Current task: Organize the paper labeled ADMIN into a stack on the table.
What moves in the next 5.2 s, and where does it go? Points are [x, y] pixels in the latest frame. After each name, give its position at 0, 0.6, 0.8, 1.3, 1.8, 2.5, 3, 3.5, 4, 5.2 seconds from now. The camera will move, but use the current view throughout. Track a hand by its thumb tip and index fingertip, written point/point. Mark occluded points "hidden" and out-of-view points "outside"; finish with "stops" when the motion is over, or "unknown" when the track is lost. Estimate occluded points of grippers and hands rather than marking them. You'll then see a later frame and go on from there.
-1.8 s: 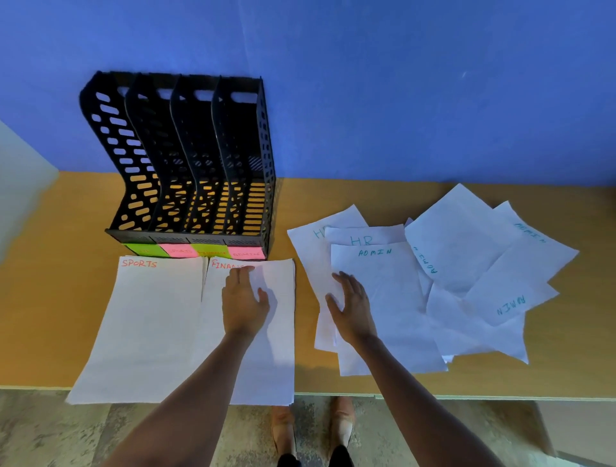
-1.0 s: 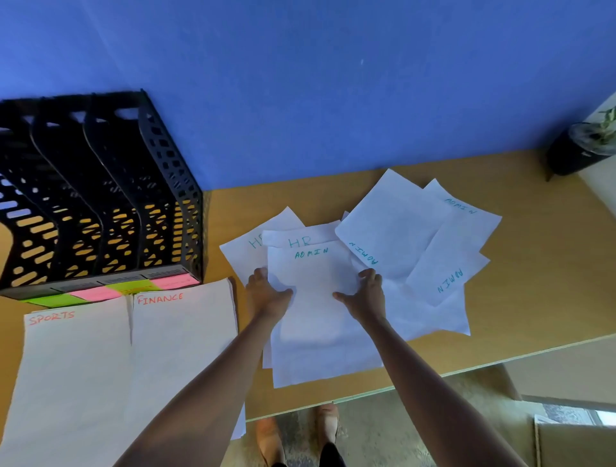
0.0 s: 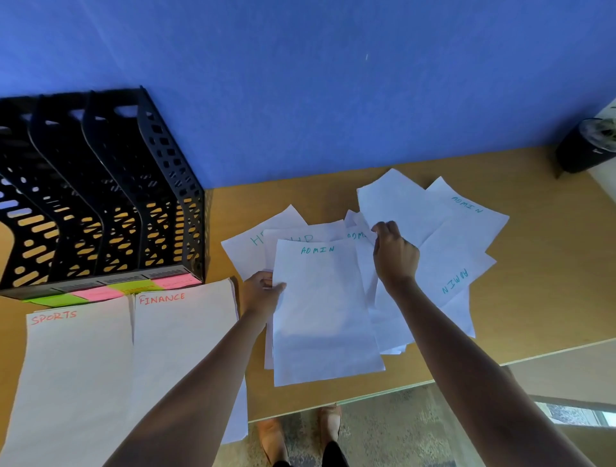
stack of ADMIN papers: [322, 308] [321, 318] [311, 277] [304, 360] [318, 307] [318, 309] [314, 320] [315, 319] [321, 319] [311, 338]
white ADMIN sheet: [399, 207] [332, 270] [324, 321] [324, 300] [314, 300] [315, 303] [312, 319] hidden hidden hidden
white ADMIN sheet: [448, 265] [448, 265] [448, 265] [448, 265] [448, 265] [416, 246] [330, 251] [328, 306] [322, 322] hidden
white ADMIN sheet: [464, 220] [464, 220] [464, 220] [464, 220] [464, 220] [464, 220] [464, 220] [464, 220] [464, 220] [348, 274]
left hand: [285, 283]/[278, 277] [260, 276]/[270, 280] [275, 267]/[281, 272] [286, 272]/[286, 273] [283, 291]/[284, 283] [283, 289]/[284, 285] [260, 256]/[281, 273] [293, 279]/[292, 282] [295, 299]/[287, 288] [272, 262]/[271, 276]
right hand: [387, 238]/[380, 233] [394, 239]/[412, 258] [373, 277]/[387, 272] [356, 241]/[337, 231] [345, 237]/[343, 222] [387, 238]/[383, 238] [350, 280]/[342, 280] [369, 328]/[367, 334] [387, 304]/[379, 298] [344, 331]/[328, 309]

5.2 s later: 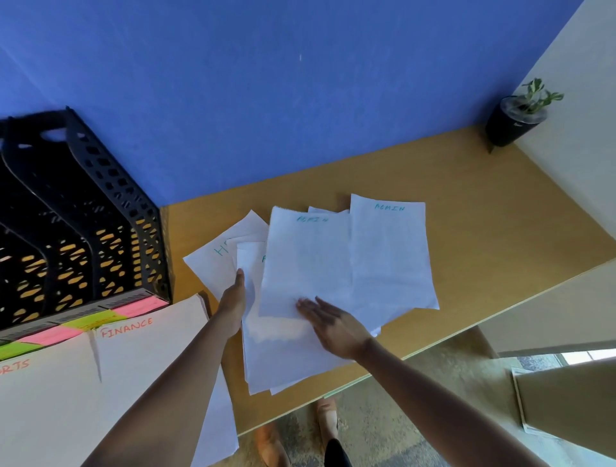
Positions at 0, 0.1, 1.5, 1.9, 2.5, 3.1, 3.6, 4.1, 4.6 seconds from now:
stack of ADMIN papers: [289, 337] [286, 345] [286, 344] [298, 312] [304, 308] [304, 307] [302, 306] [300, 302] [308, 303]
white ADMIN sheet: [391, 252] [391, 252] [293, 289] [307, 303] [313, 299] [308, 302] [301, 309] hidden hidden
white ADMIN sheet: [371, 316] [371, 316] [371, 316] [371, 316] [370, 271] [371, 233] [390, 216] [305, 296] hidden
left hand: [239, 269]/[241, 284] [246, 270]/[246, 284] [246, 270]/[250, 283] [266, 283]/[257, 286] [273, 305]/[250, 291] [274, 303]/[250, 292] [267, 308]/[250, 294] [257, 287]/[252, 293] [286, 289]/[279, 279]
right hand: [320, 324]/[302, 306] [315, 336]/[298, 320] [297, 345]/[278, 333] [343, 286]/[350, 269] [373, 286]/[404, 279] [430, 241]/[428, 240] [430, 252]/[428, 253] [357, 298]/[355, 294] [336, 302]/[357, 282]

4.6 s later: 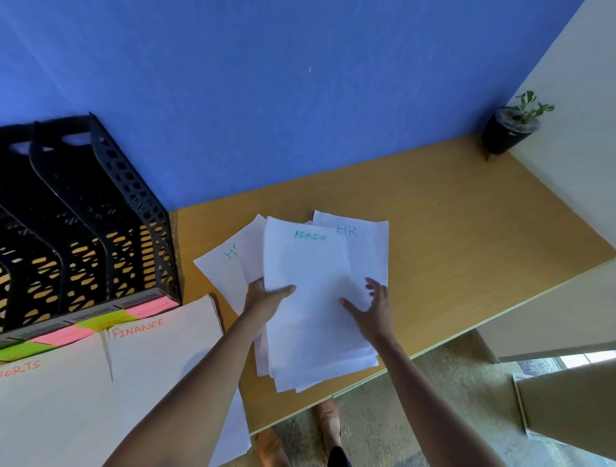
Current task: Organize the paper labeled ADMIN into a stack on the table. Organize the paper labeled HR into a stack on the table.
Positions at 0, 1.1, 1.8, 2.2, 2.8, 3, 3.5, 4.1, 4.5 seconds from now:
stack of ADMIN papers: [316, 303] [312, 257] [304, 254] [271, 208] [210, 221] [217, 236] [278, 317] [286, 324] [270, 374]
stack of HR papers: hidden [301, 327] [301, 327] [301, 327] [313, 296] [335, 274] [365, 263] [368, 262] [344, 267]
white HR sheet: [233, 262] [233, 262] [233, 262] [247, 248] [271, 223] [280, 214] [297, 229] [309, 215] [309, 215]
white HR sheet: [366, 252] [366, 252] [366, 252] [366, 252] [341, 270] [359, 254] [408, 245] [415, 234] [415, 234]
left hand: [295, 290]/[288, 280] [300, 235]/[279, 218] [299, 249]/[286, 239] [249, 215]/[243, 207] [198, 231]/[191, 226] [206, 243]/[209, 239] [255, 304]/[245, 301] [253, 318]/[236, 275] [291, 270]/[292, 278]
right hand: [343, 302]/[363, 283] [334, 249]/[340, 239] [321, 259]/[328, 245] [309, 262]/[329, 246] [263, 329]/[254, 303] [287, 314]/[284, 288] [327, 291]/[324, 264] [327, 278]/[330, 264] [314, 285]/[301, 272]

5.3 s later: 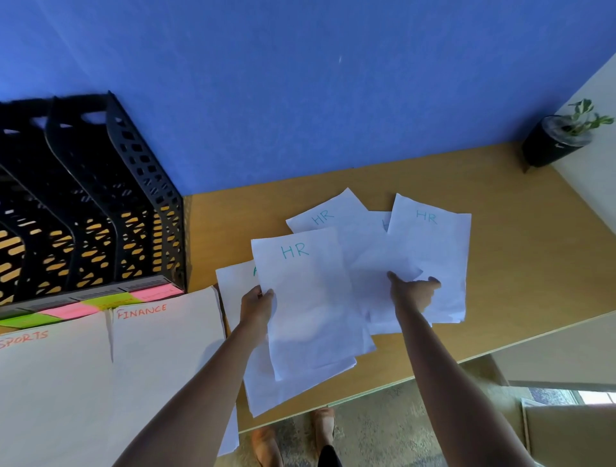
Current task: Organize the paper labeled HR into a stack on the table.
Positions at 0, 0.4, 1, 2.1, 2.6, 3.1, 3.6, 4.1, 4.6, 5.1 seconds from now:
stack of HR papers: [308, 300] [309, 301] [304, 324] [310, 301] [310, 297] [311, 299] [311, 298] [315, 299] [310, 302] [309, 303]
white HR sheet: [366, 250] [377, 241] [338, 273] [310, 303] hidden hidden hidden hidden hidden hidden
white HR sheet: [433, 252] [433, 252] [433, 252] [407, 263] [319, 296] [316, 300] [317, 299] hidden hidden hidden
white HR sheet: hidden hidden hidden [407, 268] [407, 268] [407, 268] [406, 266] [321, 296] hidden hidden
white HR sheet: hidden hidden [365, 255] [365, 255] [365, 255] [365, 255] [365, 255] [365, 255] [365, 255] [397, 277]
left hand: [272, 293]/[276, 286] [271, 293]/[276, 289] [262, 272]/[269, 286] [281, 290]/[278, 287] [284, 288]/[278, 289] [280, 304]/[281, 295] [281, 303]/[282, 294] [279, 279]/[274, 287] [283, 302]/[280, 290] [283, 301]/[278, 289]
right hand: [390, 274]/[416, 282] [432, 268]/[431, 272] [393, 300]/[389, 309] [379, 280]/[373, 268] [303, 344]/[292, 333] [364, 288]/[384, 275] [370, 277]/[372, 277] [290, 341]/[292, 325] [380, 291]/[418, 286] [420, 287]/[425, 288]

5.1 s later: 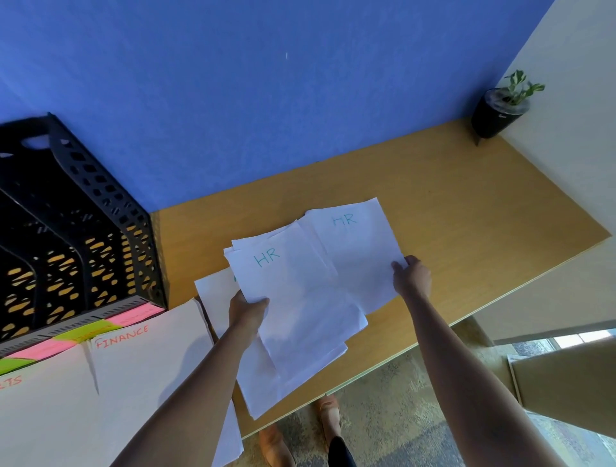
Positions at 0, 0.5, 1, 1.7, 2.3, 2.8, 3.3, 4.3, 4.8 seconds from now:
stack of ADMIN papers: [264, 376] [264, 376] [264, 376] [264, 376] [264, 376] [264, 376] [275, 318] [269, 319] [265, 322]
stack of HR papers: [294, 299] [295, 296] [297, 294] [319, 263] [355, 231] [363, 234] [373, 260] [351, 270] [354, 265]
white HR sheet: [358, 250] [391, 211] [299, 292] hidden hidden hidden hidden hidden hidden
left hand: [268, 301]/[261, 290] [268, 301]/[262, 290] [249, 277]/[254, 290] [294, 248]/[288, 241] [337, 241]/[328, 225] [340, 250]/[325, 246] [339, 336]/[320, 293] [323, 312]/[306, 285] [192, 318]/[168, 312]
right hand: [397, 265]/[402, 265] [418, 246]/[413, 253] [341, 291]/[340, 284] [338, 255]/[343, 249] [364, 246]/[373, 237] [374, 245]/[380, 239] [386, 248]/[396, 250] [351, 241]/[370, 227] [228, 291]/[228, 276]

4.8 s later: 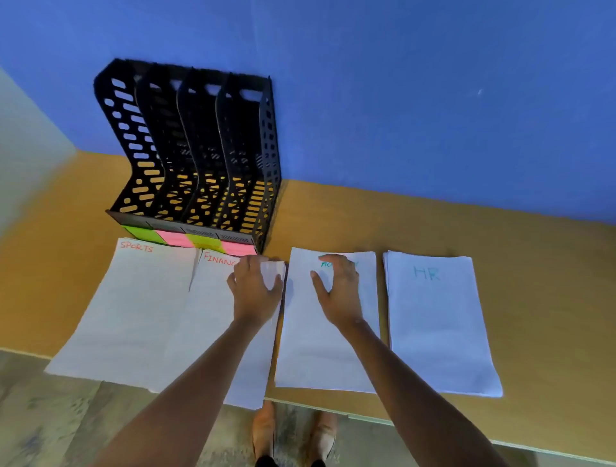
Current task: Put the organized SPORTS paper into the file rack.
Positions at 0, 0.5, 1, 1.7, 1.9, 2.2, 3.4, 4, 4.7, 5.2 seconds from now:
stack of SPORTS papers: [130, 310] [130, 310] [130, 310] [120, 307] [88, 295] [69, 264] [78, 225] [69, 130] [163, 133] [156, 150]
left hand: [277, 276]/[264, 261] [166, 280]/[138, 272] [133, 283]/[92, 281] [121, 280]/[115, 279] [78, 277]/[86, 267] [61, 256]/[64, 245] [60, 225]/[61, 215] [60, 142]/[63, 171] [137, 152]/[142, 133] [153, 167]/[149, 165]
right hand: [316, 271]/[322, 259] [172, 326]/[174, 303] [157, 327]/[166, 302] [159, 318]/[162, 298] [142, 296]/[170, 261] [108, 262]/[124, 260] [149, 220]/[150, 230] [190, 232]/[196, 220] [183, 234]/[196, 221] [185, 235]/[197, 222]

